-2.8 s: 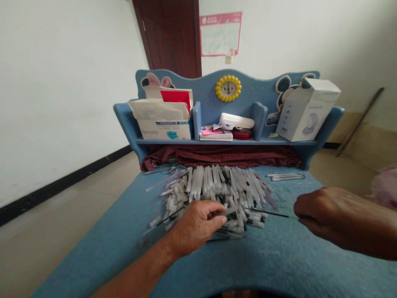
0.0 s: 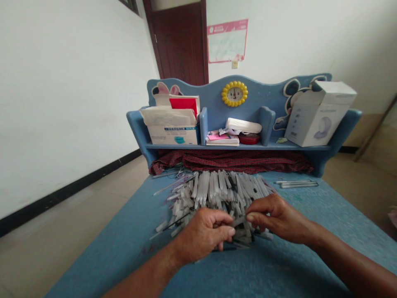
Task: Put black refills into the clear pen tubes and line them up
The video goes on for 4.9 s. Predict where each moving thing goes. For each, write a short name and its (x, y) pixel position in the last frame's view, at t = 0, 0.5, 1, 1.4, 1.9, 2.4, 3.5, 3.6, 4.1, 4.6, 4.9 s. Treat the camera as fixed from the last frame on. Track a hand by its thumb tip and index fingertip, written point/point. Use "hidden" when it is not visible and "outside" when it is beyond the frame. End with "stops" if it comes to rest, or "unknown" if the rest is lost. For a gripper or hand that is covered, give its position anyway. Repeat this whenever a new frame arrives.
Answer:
clear pen tube: (234, 223) (235, 222) (236, 222) (235, 222) (234, 220) (236, 220) (225, 210) (225, 210) (224, 207) (219, 203) (218, 203)
left hand: (236, 233)/(235, 237) (237, 233)/(236, 240) (238, 233)/(237, 238) (237, 233)/(236, 238) (234, 226)/(235, 233) (235, 227)/(232, 238) (230, 214)/(227, 222) (231, 215)/(228, 224) (229, 211)/(226, 216) (222, 199)/(220, 199) (220, 198)/(218, 197)
right hand: (245, 221)/(252, 232) (248, 215)/(259, 233) (247, 215)/(253, 226) (246, 212)/(258, 230) (244, 212)/(257, 227) (246, 210)/(260, 224) (268, 226)/(265, 228) (267, 226)/(264, 229) (274, 224)/(271, 230) (260, 236)/(262, 240) (249, 238)/(253, 242)

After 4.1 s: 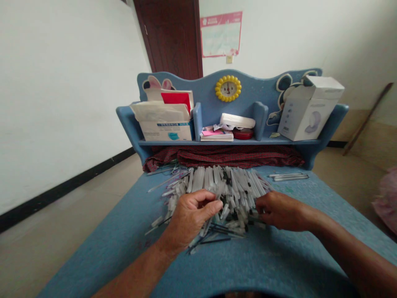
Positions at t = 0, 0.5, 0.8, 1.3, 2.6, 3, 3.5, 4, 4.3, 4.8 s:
clear pen tube: (218, 200) (211, 197) (210, 197) (213, 200) (214, 202) (216, 203) (233, 219) (273, 180) (285, 176) (288, 176)
left hand: (222, 204)/(220, 209) (215, 193)/(213, 193) (213, 192)/(211, 191) (216, 196)/(214, 193) (223, 205)/(220, 205) (222, 203)/(219, 205) (223, 200)/(214, 214) (233, 208)/(228, 229) (237, 216)/(230, 235) (237, 219)/(229, 236)
right hand: (266, 215)/(263, 221) (252, 227)/(254, 230) (241, 229)/(245, 232) (239, 226)/(242, 226) (241, 213)/(240, 219) (240, 216)/(239, 222) (242, 235)/(224, 222) (276, 182)/(267, 183) (299, 181)/(294, 184) (292, 181)/(286, 180)

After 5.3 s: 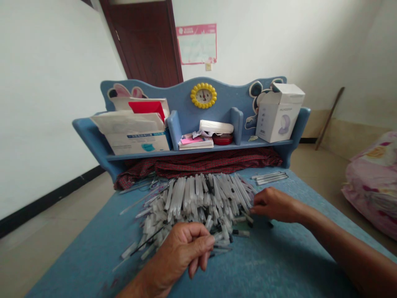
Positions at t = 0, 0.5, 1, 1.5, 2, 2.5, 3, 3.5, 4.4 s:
clear pen tube: hidden hidden (230, 229) (229, 236) (213, 228) (211, 225) (210, 226) (209, 225) (202, 219)
black pen refill: hidden hidden hidden hidden hidden hidden hidden (217, 249) (226, 234)
left hand: (218, 236)/(210, 257) (217, 239)/(210, 258) (210, 243)/(216, 227) (212, 246)/(223, 242) (212, 237)/(215, 234) (212, 234)/(214, 234) (211, 233)/(213, 234) (209, 232)/(211, 232) (201, 227)/(205, 227)
right hand: (254, 210)/(262, 216) (249, 208)/(260, 217) (253, 245)/(262, 248) (241, 226)/(257, 236) (252, 219)/(253, 219) (273, 226)/(273, 225) (269, 226)/(270, 229) (237, 251)/(241, 254) (243, 233)/(252, 244)

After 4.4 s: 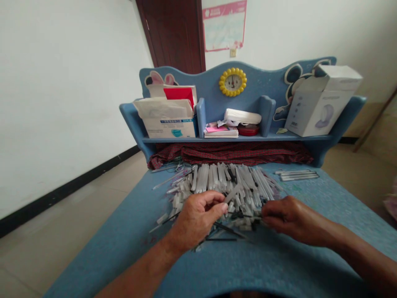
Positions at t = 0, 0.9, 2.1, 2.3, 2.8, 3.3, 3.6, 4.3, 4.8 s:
clear pen tube: (227, 199) (217, 196) (233, 208) (233, 208) (242, 216) (247, 224) (248, 226) (246, 230) (243, 221)
black pen refill: (247, 218) (255, 197) hidden hidden hidden hidden hidden hidden hidden
small black pen end plug: (291, 217) (291, 217) hidden hidden (281, 212) (273, 220) (271, 219) hidden hidden
left hand: (227, 206)/(229, 207) (213, 198)/(217, 200) (235, 210)/(233, 207) (234, 211)/(233, 208) (242, 223)/(240, 225) (242, 233)/(244, 235) (241, 233)/(243, 236) (243, 238)/(244, 241) (240, 228)/(240, 235)
right hand: (265, 219)/(274, 231) (284, 203)/(289, 214) (290, 214)/(286, 214) (289, 215)/(286, 219) (284, 218)/(280, 212) (277, 228)/(275, 221) (274, 226)/(275, 221) (268, 229)/(272, 231) (263, 222)/(261, 220)

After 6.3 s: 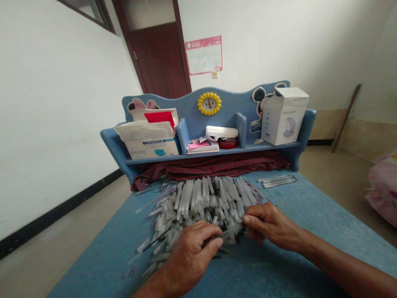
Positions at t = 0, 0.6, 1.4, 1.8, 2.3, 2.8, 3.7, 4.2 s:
clear pen tube: (226, 234) (225, 235) (224, 234) (211, 219) (201, 218) (199, 217) (200, 220) (200, 216)
left hand: (220, 239)/(224, 243) (222, 240)/(225, 242) (219, 237)/(223, 239) (212, 224)/(213, 223) (207, 215)/(205, 214) (205, 216)/(203, 214) stops
right hand: (243, 219)/(251, 236) (241, 226)/(248, 235) (236, 222)/(251, 239) (243, 221)/(251, 231) (245, 244)/(249, 250) (249, 240)/(250, 245) (255, 241)/(260, 244) (250, 233)/(255, 236)

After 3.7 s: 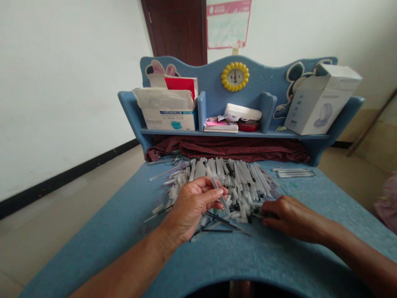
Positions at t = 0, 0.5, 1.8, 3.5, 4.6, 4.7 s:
clear pen tube: (218, 192) (218, 188) (229, 201) (262, 205) (293, 174) (301, 173)
left hand: (226, 192)/(223, 189) (226, 191)/(222, 188) (233, 204)/(230, 202) (245, 203)/(239, 222) (244, 207)/(240, 218) (244, 208)/(240, 219)
right hand: (266, 221)/(271, 225) (264, 212)/(269, 216) (251, 217)/(254, 219) (253, 237)/(247, 230) (291, 176)/(288, 178) (280, 179)/(284, 182)

